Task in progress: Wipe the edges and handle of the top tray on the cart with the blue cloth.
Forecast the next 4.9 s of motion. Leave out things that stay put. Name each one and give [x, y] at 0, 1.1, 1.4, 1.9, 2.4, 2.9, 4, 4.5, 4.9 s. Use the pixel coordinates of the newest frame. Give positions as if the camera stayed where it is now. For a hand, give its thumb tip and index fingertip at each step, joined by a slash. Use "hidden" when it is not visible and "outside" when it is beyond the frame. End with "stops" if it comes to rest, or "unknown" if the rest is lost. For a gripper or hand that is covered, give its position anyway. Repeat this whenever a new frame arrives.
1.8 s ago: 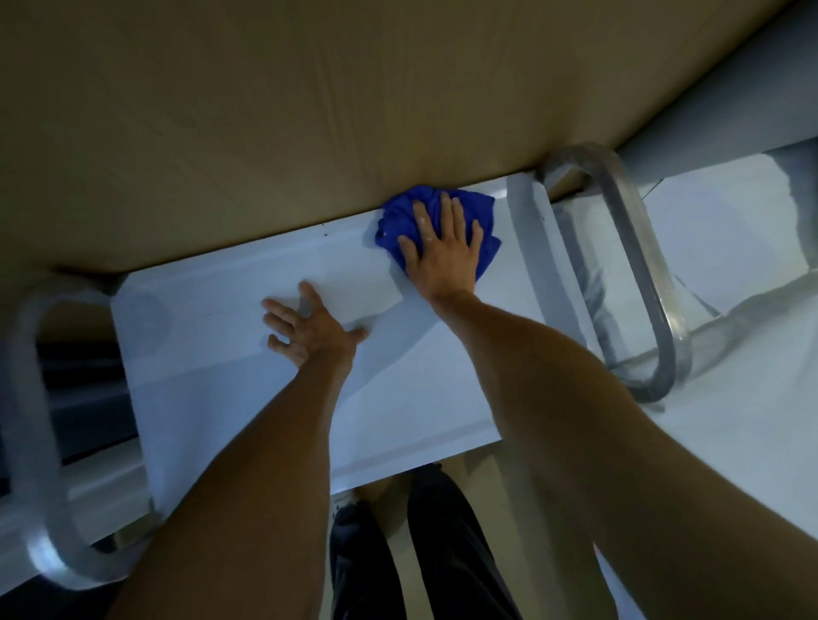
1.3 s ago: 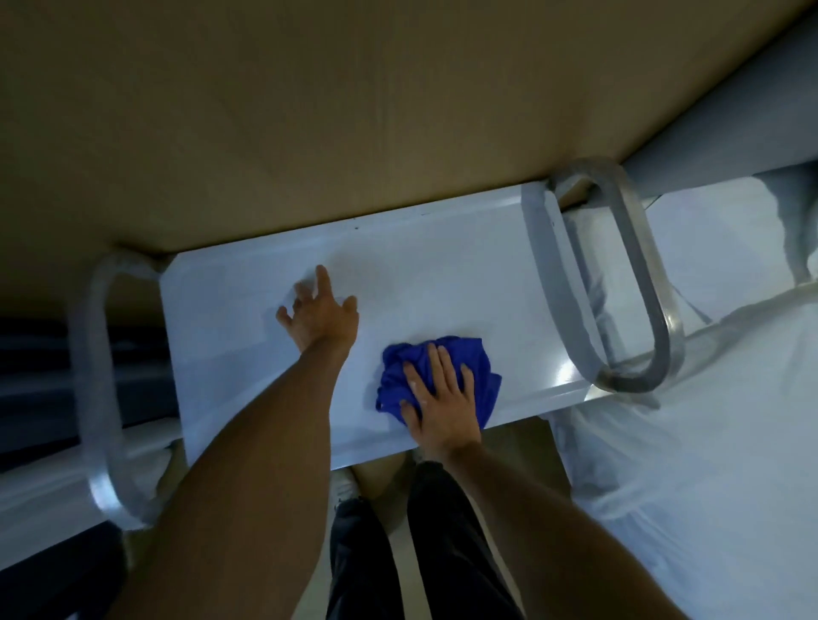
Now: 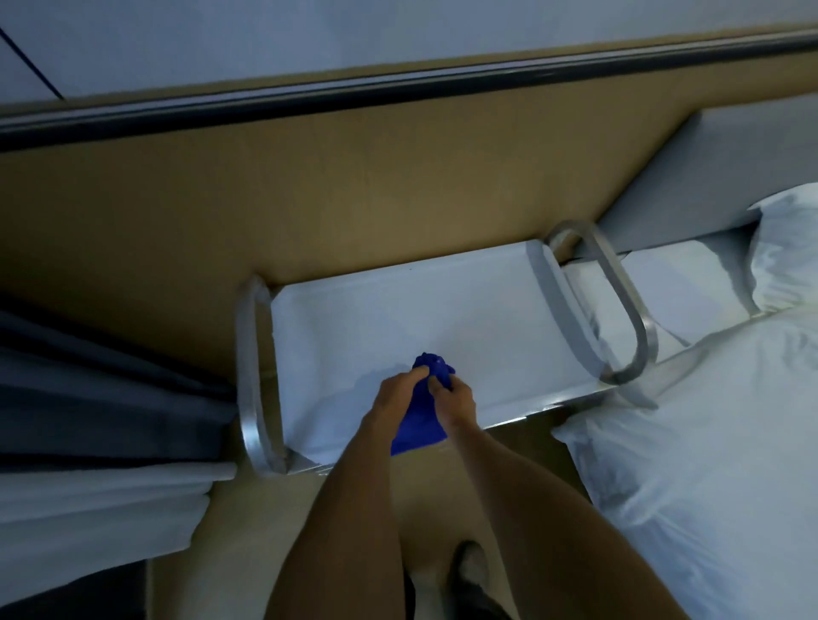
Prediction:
blue cloth: [423, 407] [463, 550] [452, 566] [420, 517] [422, 479] [426, 453] [331, 462] [432, 444] [358, 458]
left hand: [432, 372]/[429, 389] [455, 569]/[466, 540] [445, 588]/[443, 564] [403, 514]/[402, 505] [408, 485]/[407, 475] [407, 455]/[406, 437] [267, 487]/[267, 476] [293, 480]/[271, 477] [282, 485]/[276, 475]
right hand: [431, 381]/[427, 386] [473, 560]/[474, 537] [469, 573]/[461, 558] [428, 512]/[428, 505] [434, 472]/[439, 457] [446, 435]/[454, 418] [297, 483]/[294, 458] [411, 448]/[426, 424] [324, 475]/[328, 445]

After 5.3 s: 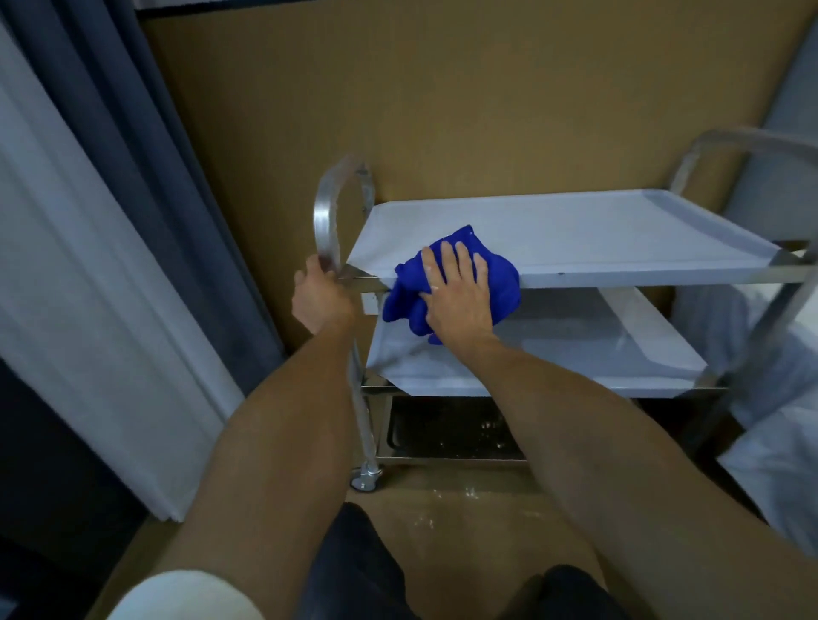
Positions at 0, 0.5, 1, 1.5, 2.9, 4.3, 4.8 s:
blue cloth: [452, 284] [592, 285] [654, 277] [632, 287] [623, 278] [530, 278] [683, 277]
left hand: [325, 273]/[321, 261] [396, 266]/[389, 247] [526, 233]/[511, 230] [524, 235]/[503, 230] [522, 236]/[504, 227] [376, 313]/[363, 317] [472, 309]/[462, 307]
right hand: [426, 293]/[433, 249] [554, 282]/[586, 247] [640, 270]/[669, 244] [614, 277]/[647, 250] [614, 260]/[633, 245] [498, 289]/[519, 253] [655, 303]/[686, 245]

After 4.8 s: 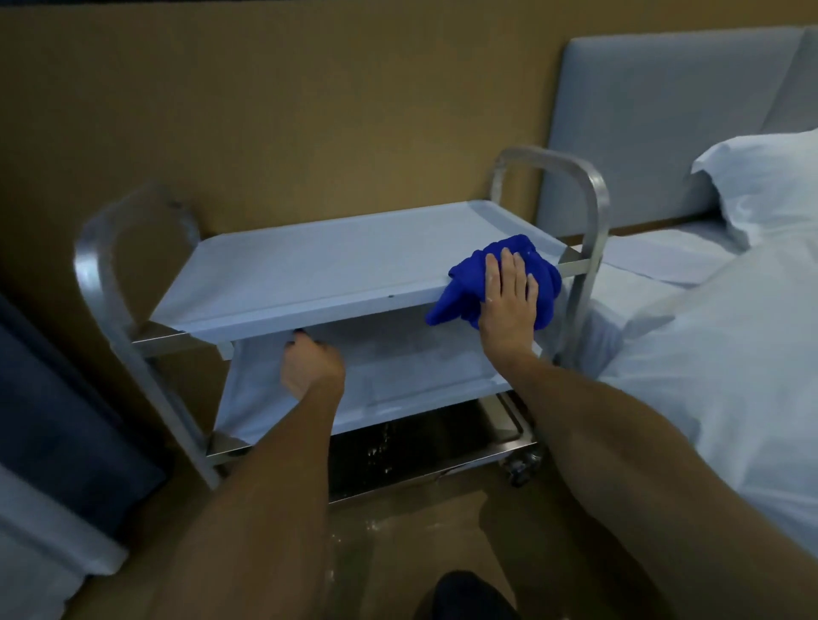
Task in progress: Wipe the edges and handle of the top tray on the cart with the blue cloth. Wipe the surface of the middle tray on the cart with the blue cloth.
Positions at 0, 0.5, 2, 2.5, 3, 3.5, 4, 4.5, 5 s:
blue cloth: [500, 284] [561, 278] [217, 331] [219, 371] [294, 480] [315, 463] [347, 471] [372, 479] [480, 368]
left hand: [314, 347]/[306, 345] [380, 331]/[382, 341] [107, 399]/[94, 364] [144, 379]/[184, 375] [288, 437]/[282, 440] [280, 448]/[278, 439] [329, 457]/[324, 433] [355, 430]/[348, 431] [462, 339]/[451, 325]
right hand: [484, 310]/[496, 256] [538, 296]/[559, 246] [185, 361]/[170, 314] [196, 426]/[170, 368] [278, 441]/[274, 439] [347, 436]/[343, 426] [344, 428]/[325, 409] [396, 409]/[398, 413] [502, 324]/[514, 320]

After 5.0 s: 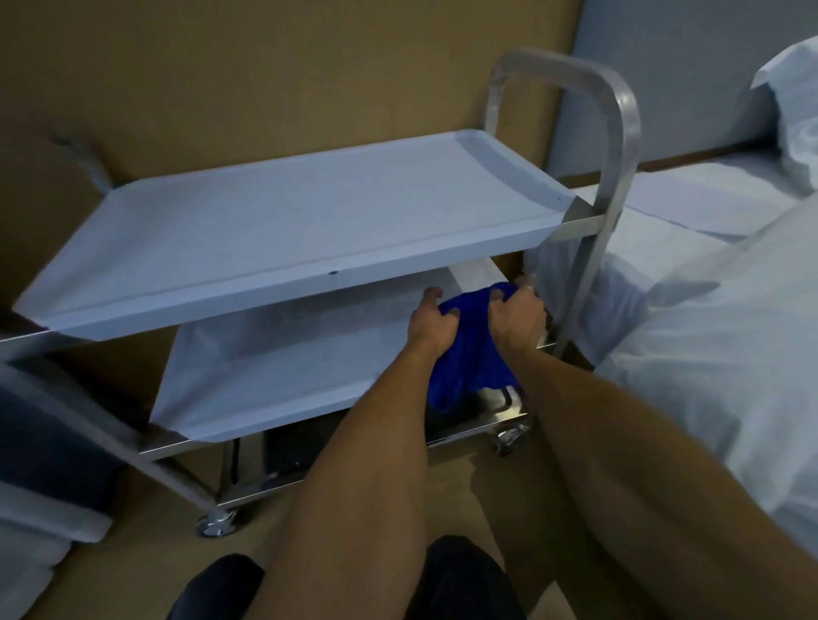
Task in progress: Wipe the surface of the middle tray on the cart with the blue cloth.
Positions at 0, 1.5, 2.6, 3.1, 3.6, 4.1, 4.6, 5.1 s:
blue cloth: [474, 344] [491, 352] [318, 406] [440, 372] [496, 361] [497, 358] [467, 368] [221, 439]
left hand: [453, 310]/[441, 291] [375, 389]/[347, 383] [235, 429]/[220, 434] [244, 429]/[216, 427] [260, 436]/[226, 414] [271, 426]/[252, 409] [105, 427]/[73, 436] [70, 420]/[55, 422]
right hand: [503, 291]/[518, 286] [476, 337]/[509, 319] [291, 417]/[316, 367] [431, 390]/[439, 341] [467, 384]/[504, 327] [481, 385]/[499, 322] [451, 399]/[471, 340] [179, 461]/[205, 399]

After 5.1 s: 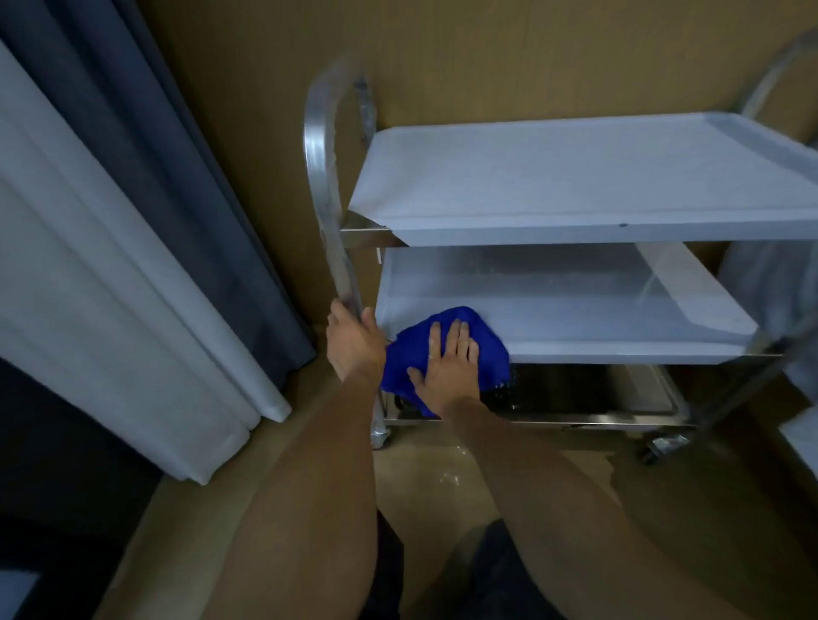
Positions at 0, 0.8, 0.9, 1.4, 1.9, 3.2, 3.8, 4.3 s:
blue cloth: [446, 358] [416, 353] [428, 355] [486, 354] [447, 349] [457, 347] [435, 337] [443, 339]
left hand: [362, 308]/[346, 308] [350, 292]/[343, 296] [355, 293]/[347, 295] [359, 297]/[347, 296] [360, 295]/[348, 299] [370, 294]/[359, 300] stops
right hand: [412, 366]/[438, 321] [381, 359]/[390, 315] [399, 361]/[407, 315] [464, 370]/[478, 321] [426, 362]/[426, 314] [426, 337]/[432, 313] [393, 346]/[390, 321] [407, 329]/[415, 301]

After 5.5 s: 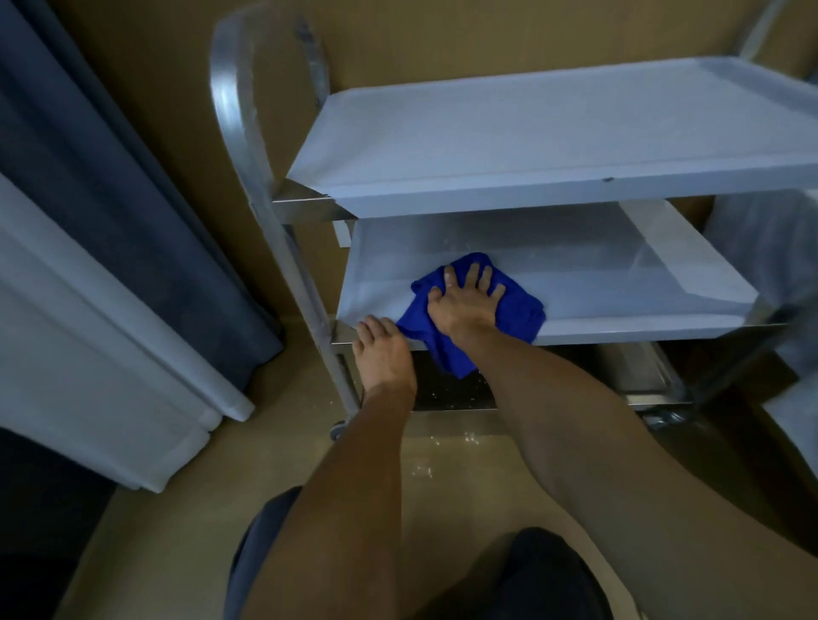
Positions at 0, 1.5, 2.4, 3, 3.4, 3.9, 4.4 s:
blue cloth: [470, 311] [570, 332] [585, 328] [599, 305] [652, 329] [669, 303] [716, 312]
left hand: [395, 364]/[380, 315] [486, 338]/[477, 327] [482, 330]/[476, 324] [522, 344]/[513, 321] [542, 340]/[525, 325] [532, 344]/[516, 315] [547, 350]/[525, 325]
right hand: [439, 287]/[454, 265] [550, 310]/[566, 286] [573, 311]/[593, 289] [587, 281]/[602, 260] [659, 311]/[675, 289] [667, 272]/[690, 254] [723, 285]/[747, 266]

